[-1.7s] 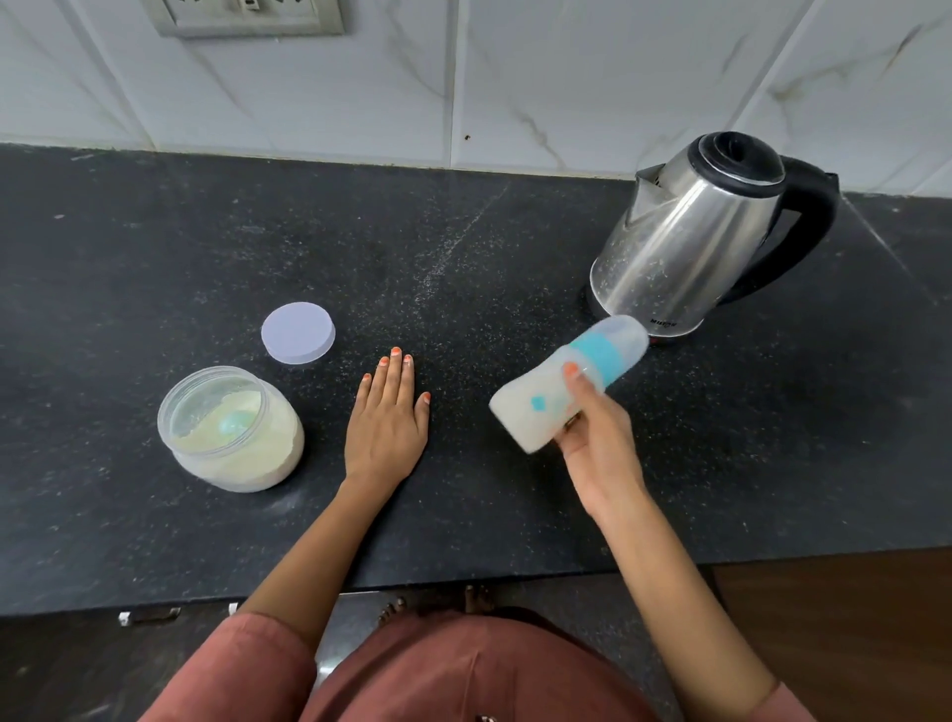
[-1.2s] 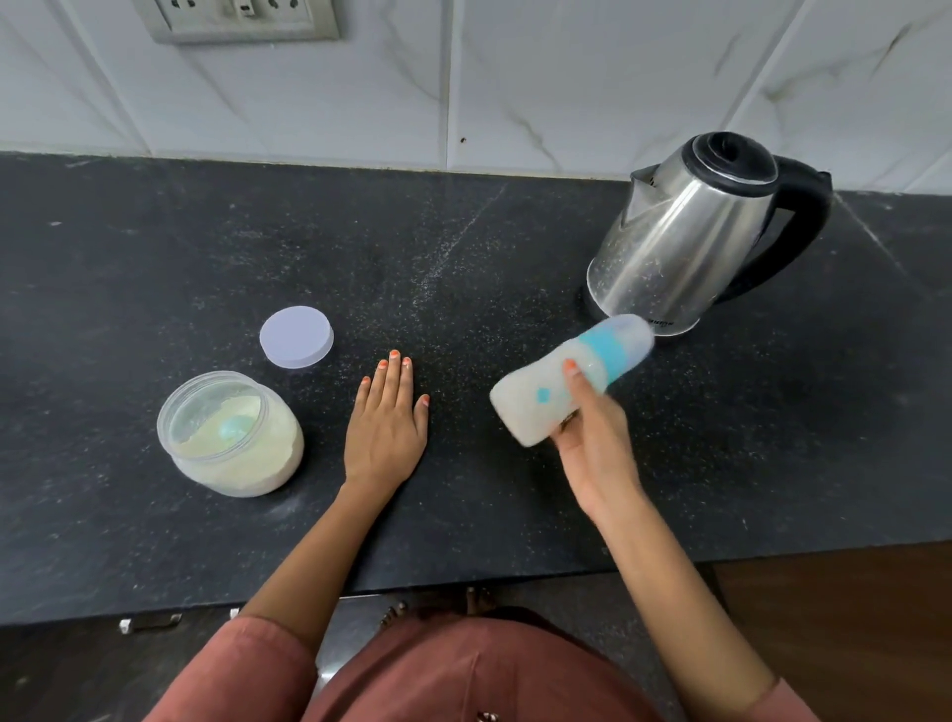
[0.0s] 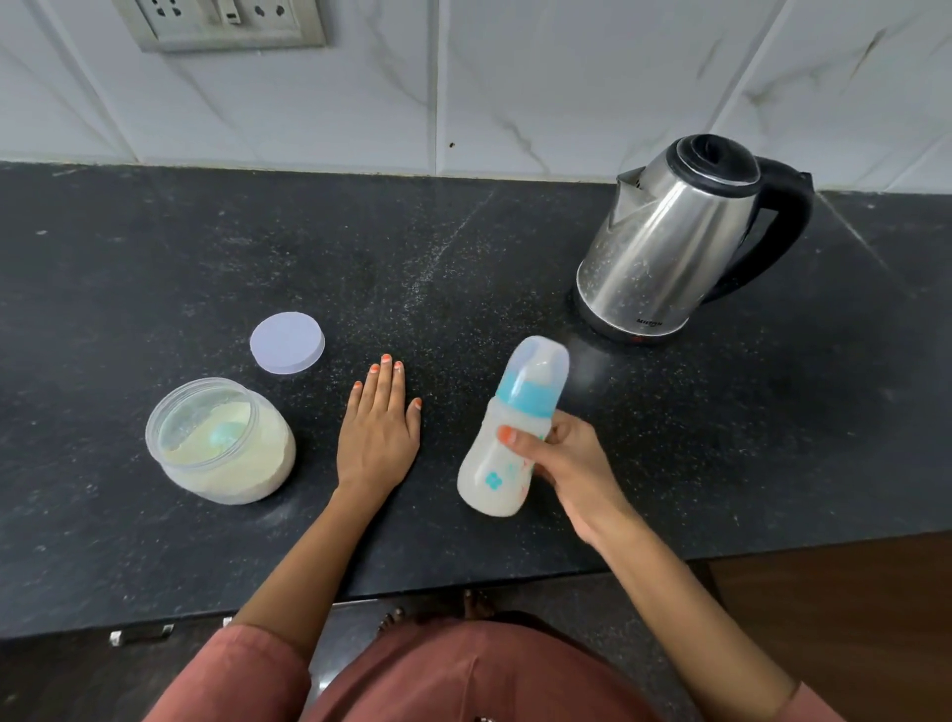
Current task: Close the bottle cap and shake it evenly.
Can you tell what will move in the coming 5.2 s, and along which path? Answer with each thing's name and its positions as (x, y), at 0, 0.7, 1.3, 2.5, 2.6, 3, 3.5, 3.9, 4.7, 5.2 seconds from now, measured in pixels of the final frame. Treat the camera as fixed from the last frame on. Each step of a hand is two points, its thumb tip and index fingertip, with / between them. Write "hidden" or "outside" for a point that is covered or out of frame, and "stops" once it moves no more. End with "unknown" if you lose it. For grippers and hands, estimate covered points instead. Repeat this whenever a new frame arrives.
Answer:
baby bottle with blue collar: (513, 427) (529, 419) (583, 376) (573, 386) (519, 431) (512, 428) (551, 402) (556, 403) (569, 374) (579, 351)
right hand: (503, 431)/(500, 409) (528, 412)/(517, 396) (586, 358)/(578, 349) (559, 373)/(561, 361) (503, 435)/(505, 416) (490, 434)/(494, 414) (564, 383)/(542, 372) (595, 361)/(524, 353) unknown

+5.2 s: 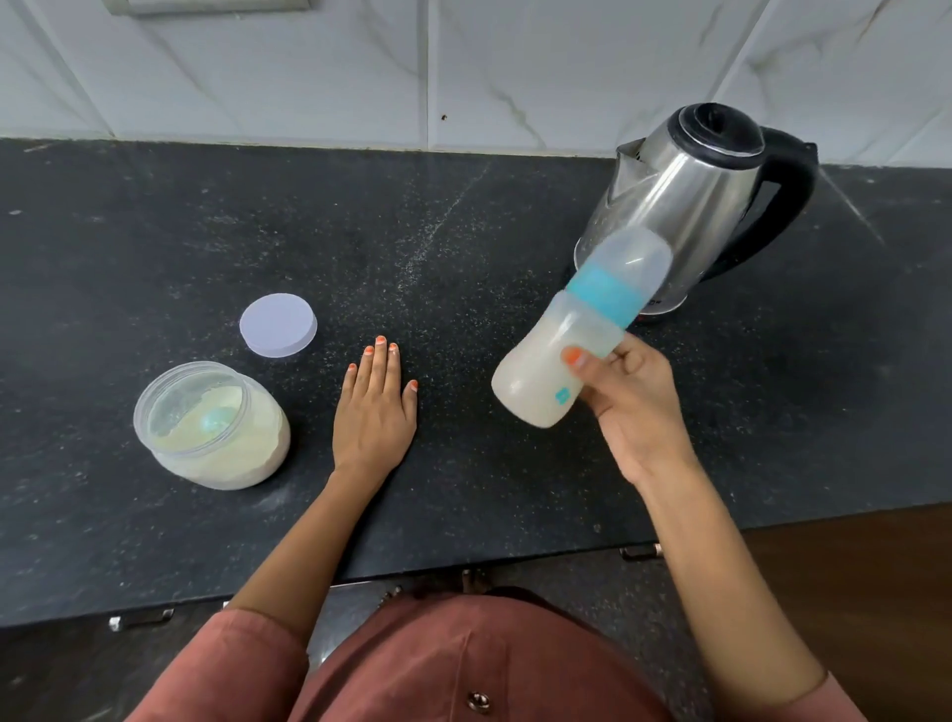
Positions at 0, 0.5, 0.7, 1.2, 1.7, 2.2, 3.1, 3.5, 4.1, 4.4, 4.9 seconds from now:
baby bottle with blue collar: (580, 329) (563, 352) (576, 339) (523, 380) (549, 352) (549, 356) (558, 356) (587, 344) (519, 405) (525, 408) (558, 375)
right hand: (575, 364)/(564, 322) (540, 377)/(547, 339) (553, 359)/(565, 326) (516, 403)/(514, 364) (545, 363)/(539, 336) (527, 377)/(540, 341) (557, 367)/(543, 340) (578, 348)/(574, 327) (505, 422)/(512, 386) (511, 422)/(515, 392) (546, 372)/(550, 355)

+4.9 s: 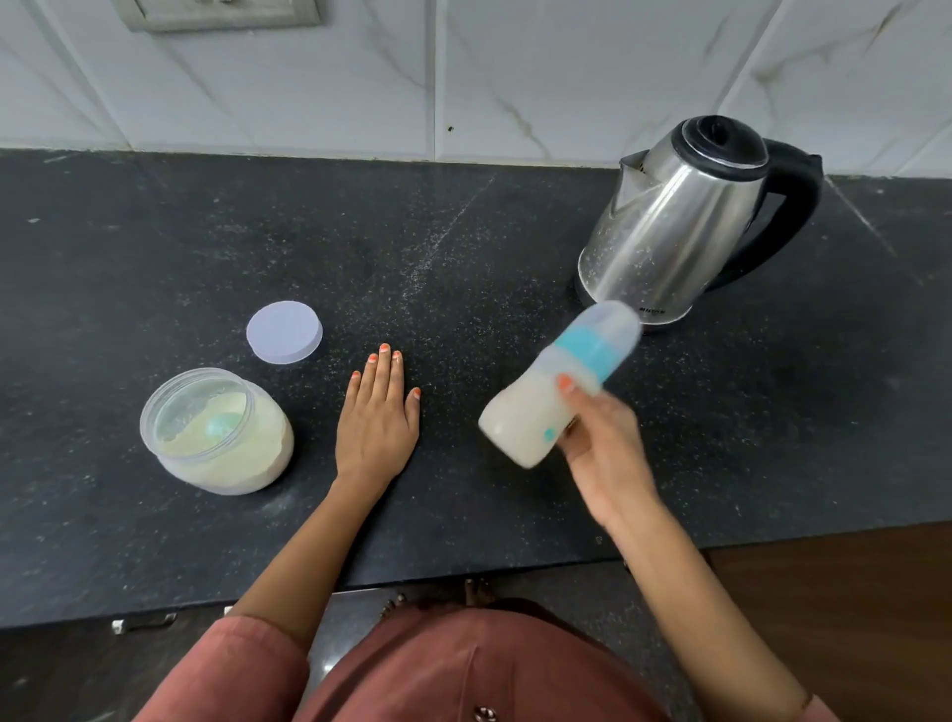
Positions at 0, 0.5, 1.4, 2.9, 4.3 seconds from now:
baby bottle with blue collar: (558, 386) (556, 379) (523, 407) (567, 366) (560, 368)
right hand: (546, 382)/(550, 365) (561, 377)/(549, 360) (518, 415)/(515, 390) (568, 360)/(560, 342) (560, 361)/(556, 346)

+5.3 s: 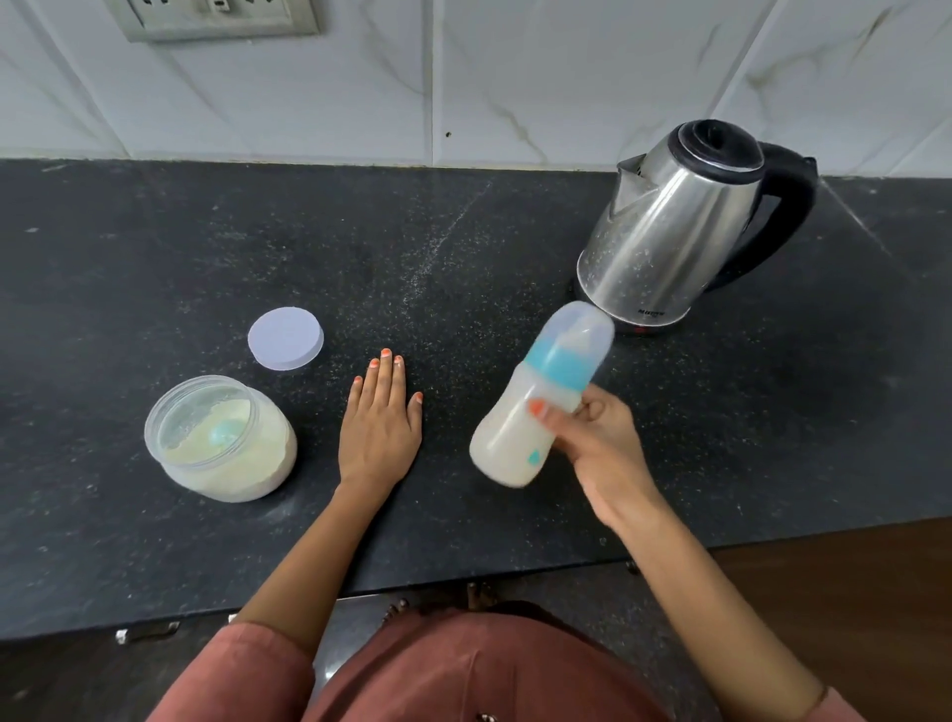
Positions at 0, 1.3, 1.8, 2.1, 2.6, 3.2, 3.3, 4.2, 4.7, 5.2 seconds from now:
baby bottle with blue collar: (540, 396) (548, 381) (525, 409) (521, 412) (578, 354) (520, 405) (565, 359) (490, 271) (441, 238) (440, 239)
left hand: (414, 392)/(393, 352) (413, 392)/(392, 353) (413, 392)/(392, 352) (413, 393)/(392, 353) (414, 393)/(391, 354) (414, 391)/(393, 354) (414, 391)/(392, 355) (415, 392)/(393, 371) stops
right hand: (534, 407)/(532, 375) (553, 381)/(543, 359) (522, 418)/(517, 387) (514, 424)/(513, 391) (574, 349)/(569, 334) (518, 415)/(514, 385) (566, 354)/(560, 337) (462, 279)/(494, 267) (420, 249)/(454, 228) (415, 275)/(453, 232)

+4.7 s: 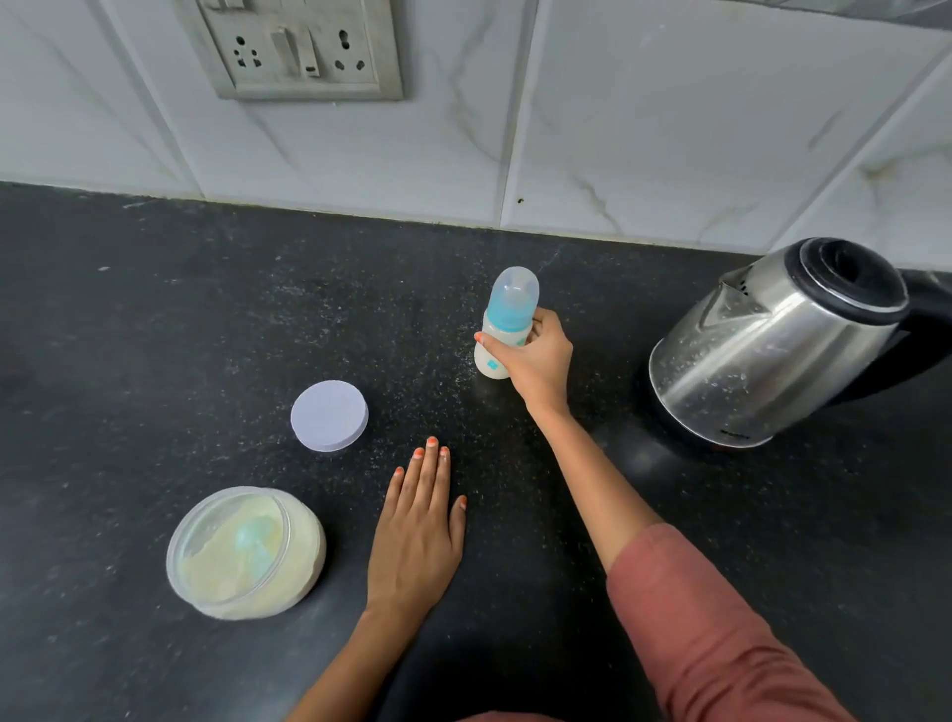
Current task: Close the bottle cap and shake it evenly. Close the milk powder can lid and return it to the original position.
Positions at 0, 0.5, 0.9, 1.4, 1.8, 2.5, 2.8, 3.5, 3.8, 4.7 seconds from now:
clear milk powder jar: (248, 552) (248, 552) (248, 552) (248, 552) (248, 552) (246, 549) (243, 560) (229, 566) stops
round lavender jar lid: (329, 415) (329, 415) (329, 415) (329, 415) (320, 414) (243, 452) (205, 528) (208, 544) (213, 553) (203, 554)
left hand: (457, 486)/(436, 458) (455, 484)/(436, 461) (447, 505)/(440, 482) (377, 521)/(374, 456) (224, 604)/(177, 442) (243, 630)/(248, 485) (245, 624)/(244, 480) (237, 632)/(235, 496) stops
right hand: (481, 335)/(520, 312) (472, 360)/(517, 315) (511, 406)/(525, 370) (388, 438)/(383, 414) (296, 449)/(315, 367) (196, 500)/(214, 391) (167, 579)/(160, 459) (138, 607)/(212, 462) (210, 606)/(155, 521) (180, 613)/(153, 501)

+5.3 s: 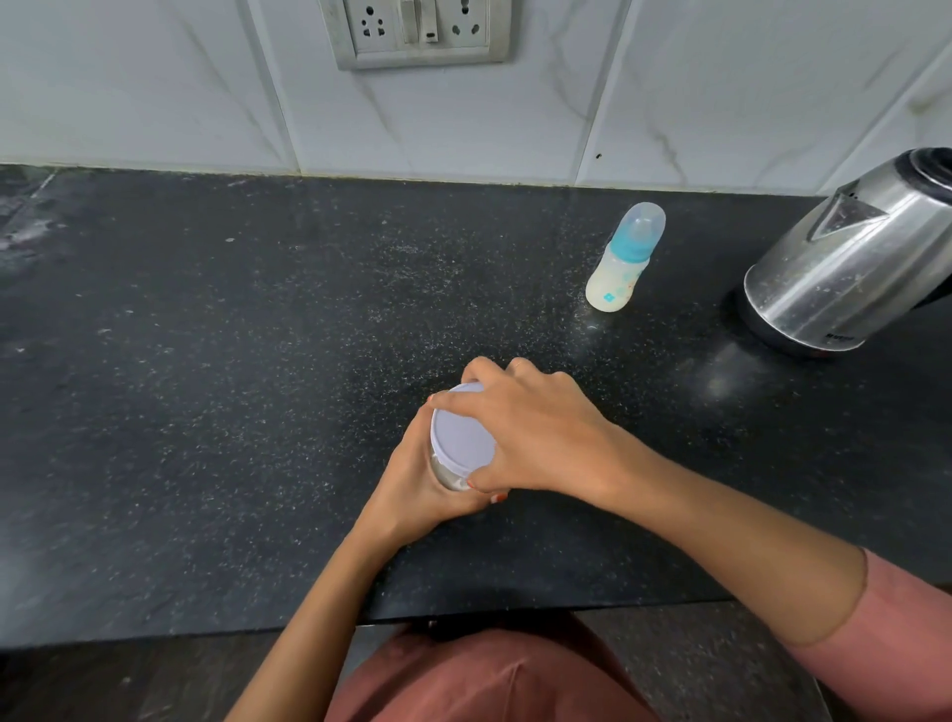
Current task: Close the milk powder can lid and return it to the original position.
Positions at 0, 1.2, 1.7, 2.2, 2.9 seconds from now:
clear milk powder jar: (470, 451) (474, 450) (473, 412) (473, 268) (467, 268)
round lavender jar lid: (466, 432) (479, 415) (477, 355) (476, 196) (470, 198)
left hand: (509, 494)/(477, 394) (502, 511)/(457, 384) (479, 468)/(452, 363) (480, 307)/(456, 237) (461, 290)/(425, 232)
right hand: (472, 472)/(421, 386) (489, 481)/(466, 369) (478, 475)/(492, 374) (483, 310)/(490, 243) (495, 295)/(500, 262)

